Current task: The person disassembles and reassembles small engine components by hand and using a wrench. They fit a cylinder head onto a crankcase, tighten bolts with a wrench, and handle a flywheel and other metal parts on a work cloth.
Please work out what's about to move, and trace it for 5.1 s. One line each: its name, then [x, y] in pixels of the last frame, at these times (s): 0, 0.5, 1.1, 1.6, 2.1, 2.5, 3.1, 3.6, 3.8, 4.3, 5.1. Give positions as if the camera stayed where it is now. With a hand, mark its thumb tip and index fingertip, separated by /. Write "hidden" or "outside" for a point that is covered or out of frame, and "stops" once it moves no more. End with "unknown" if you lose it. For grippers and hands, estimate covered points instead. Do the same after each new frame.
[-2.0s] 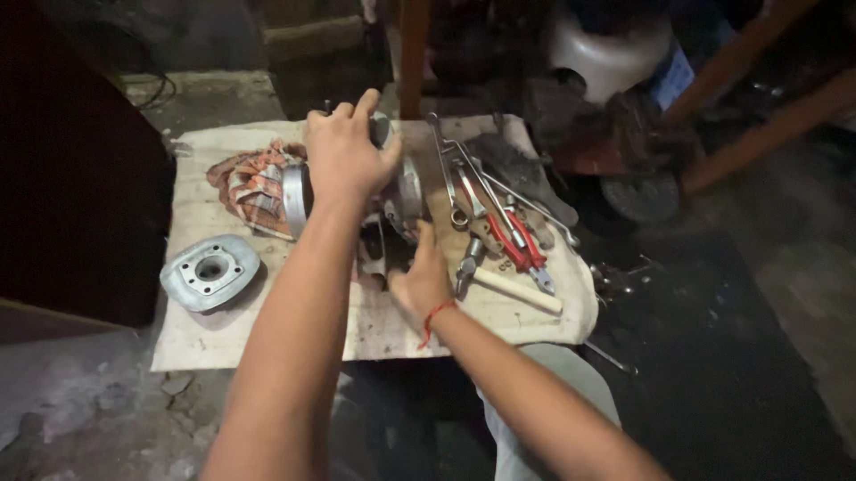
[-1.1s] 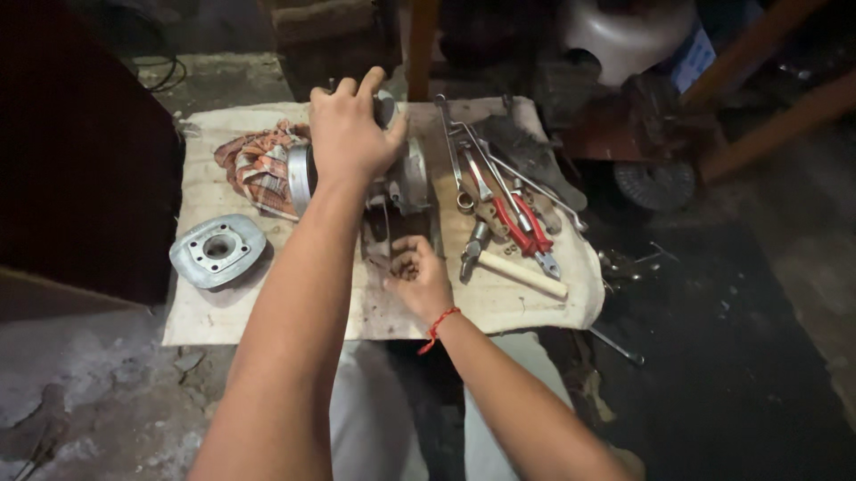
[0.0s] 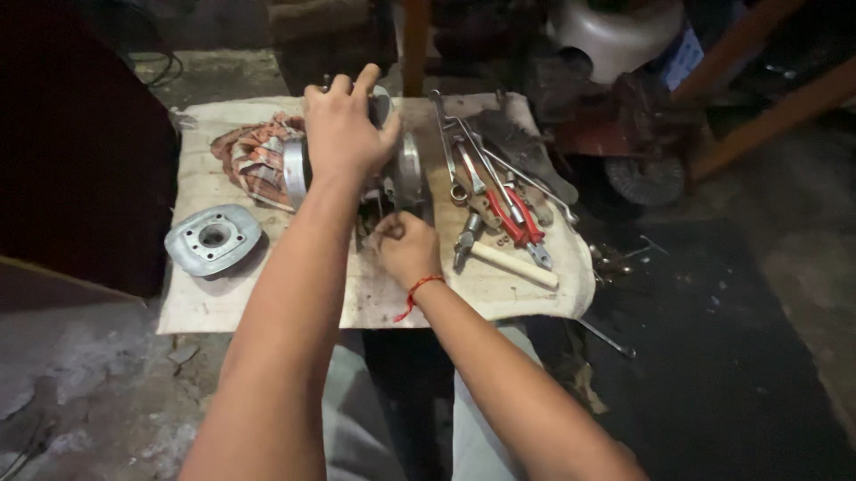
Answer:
left hand: [397, 114]/[371, 64] [398, 114]/[373, 65] [397, 117]/[373, 64] [374, 118]/[340, 60] [397, 248]/[371, 217] [356, 231]/[352, 224] [386, 182]/[355, 76] [401, 152]/[362, 69] [397, 138]/[355, 74] [398, 144]/[360, 73] [400, 145]/[360, 74]
right hand: [375, 235]/[382, 232] [368, 229]/[365, 220] [372, 236]/[377, 226] [381, 219]/[382, 210] [383, 223]/[394, 212] [384, 219]/[391, 207] [371, 256]/[371, 230] [376, 264]/[378, 253] [363, 267]/[374, 242] [372, 254]/[375, 247] [383, 270]/[370, 231]

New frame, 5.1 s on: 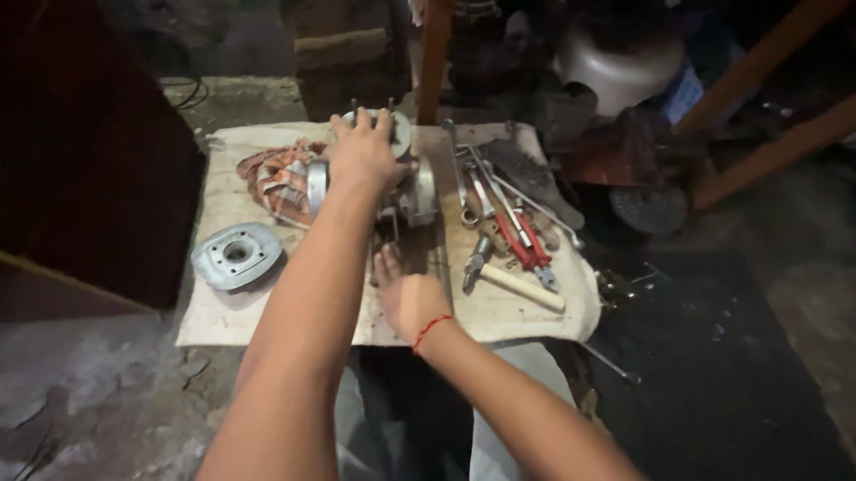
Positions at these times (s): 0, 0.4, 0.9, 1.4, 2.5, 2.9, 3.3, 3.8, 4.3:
right hand: [395, 288]/[383, 251] [386, 294]/[385, 238] [379, 288]/[383, 236] [380, 270]/[383, 246] [380, 258]/[383, 255] [381, 256]/[383, 260] [381, 260]/[381, 258] [382, 261]/[378, 254] [373, 259]/[375, 256]

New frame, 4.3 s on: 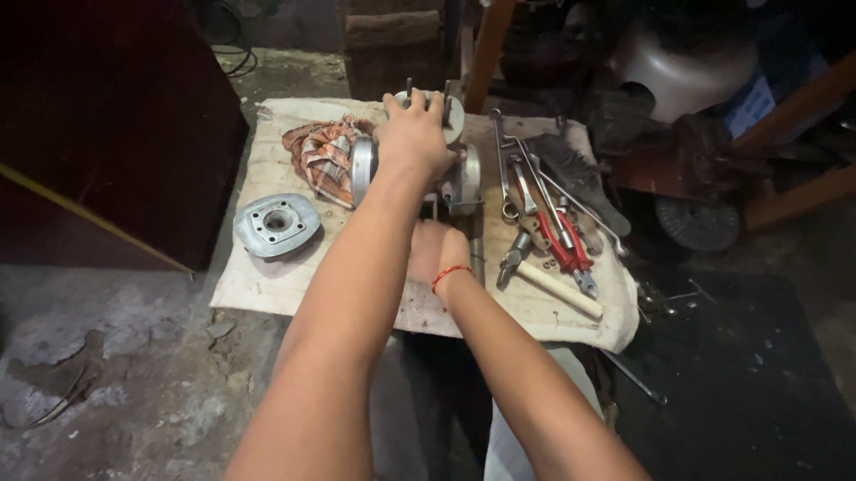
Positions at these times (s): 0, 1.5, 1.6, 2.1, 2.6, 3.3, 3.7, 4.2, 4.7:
right hand: [408, 246]/[410, 244] [432, 283]/[423, 235] [422, 287]/[421, 227] [411, 264]/[415, 224] [412, 259]/[415, 230] [414, 263]/[419, 221] [403, 247]/[413, 222] [405, 253]/[418, 223] [411, 251]/[411, 222]

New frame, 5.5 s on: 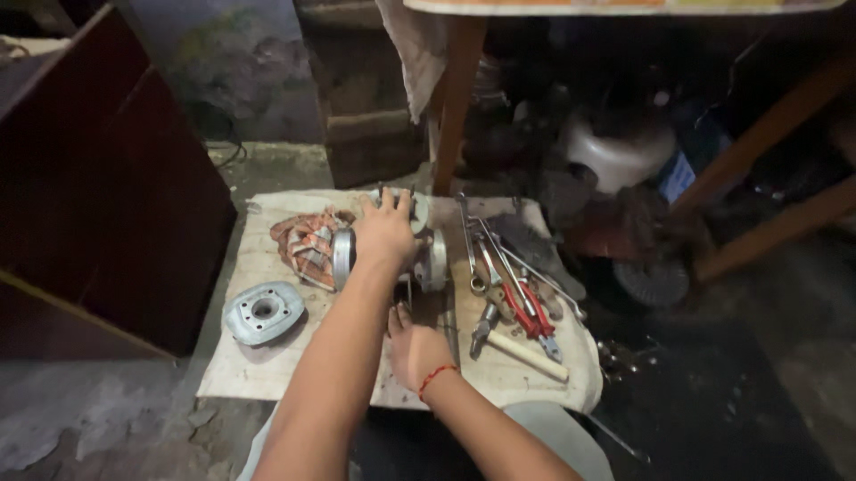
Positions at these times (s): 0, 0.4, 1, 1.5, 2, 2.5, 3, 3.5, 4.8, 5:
right hand: [398, 352]/[398, 311] [389, 329]/[387, 291] [386, 320]/[386, 315] [393, 331]/[393, 320] [405, 351]/[401, 313] [395, 333]/[395, 301] [395, 330]/[392, 308] [401, 342]/[397, 306] [398, 345]/[397, 306] [396, 321]/[390, 299]

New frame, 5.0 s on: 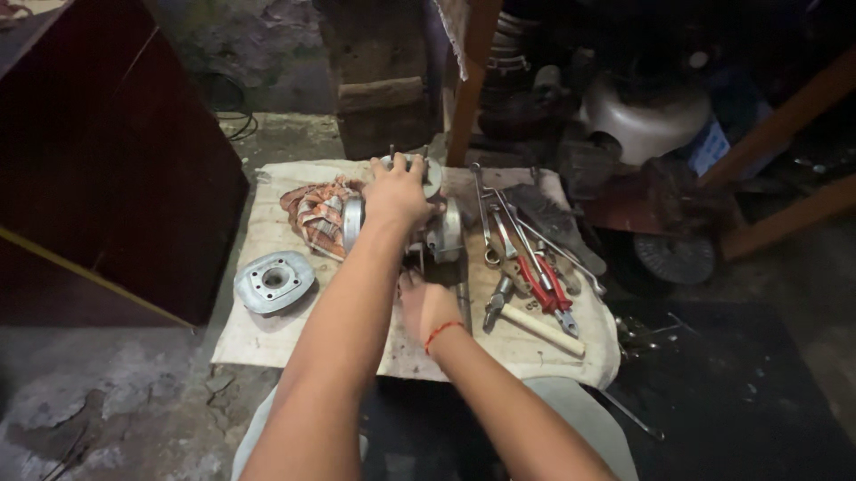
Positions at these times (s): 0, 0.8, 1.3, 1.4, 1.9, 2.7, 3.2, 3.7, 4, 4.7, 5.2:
small oil bottle with red nozzle: hidden hidden hidden hidden hidden hidden [477, 228] [478, 204] [521, 183] [470, 144] [456, 151]
left hand: [441, 209]/[417, 156] [443, 213]/[418, 157] [443, 212]/[422, 161] [444, 214]/[421, 158] [442, 217]/[418, 161] [443, 210]/[419, 160] [443, 214]/[422, 160] [448, 217]/[425, 159] [447, 219]/[425, 157] [436, 232]/[425, 160] [438, 232]/[429, 149]
right hand: [408, 292]/[402, 270] [412, 327]/[410, 281] [406, 314]/[404, 276] [406, 317]/[405, 274] [415, 324]/[413, 279] [452, 343]/[451, 337] [476, 238]/[478, 216] [489, 215]/[500, 205] [549, 173]/[537, 177] [487, 127]/[489, 124] [470, 126]/[466, 141]

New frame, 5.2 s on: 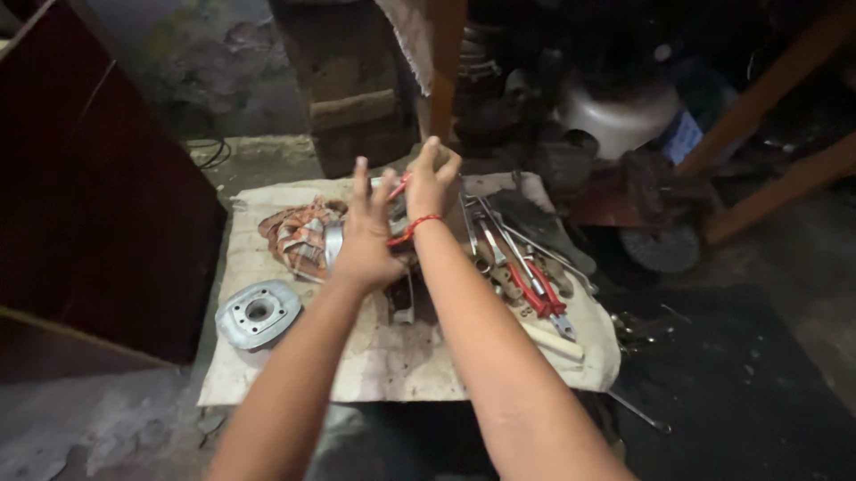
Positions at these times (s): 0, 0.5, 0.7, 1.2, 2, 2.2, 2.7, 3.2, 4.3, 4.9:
small oil bottle with red nozzle: [421, 168] [425, 168] [420, 175] [411, 203] [376, 192] [368, 189] [380, 199] hidden [377, 187] [376, 184]
left hand: [410, 253]/[390, 171] [360, 169]/[377, 181] [350, 171]/[369, 184] [340, 176]/[364, 187] [341, 175]/[367, 188] [341, 173]/[365, 195] [341, 176]/[369, 191] [343, 178]/[365, 197] [334, 177]/[368, 190] [337, 176]/[360, 202]
right hand: [432, 143]/[431, 157] [414, 150]/[434, 144] [400, 160]/[428, 155] [381, 204]/[407, 184] [377, 193]/[381, 180] [364, 204]/[379, 188] [385, 217]/[388, 200] [373, 208]/[374, 203] [370, 201]/[374, 183] [376, 186]/[370, 182]

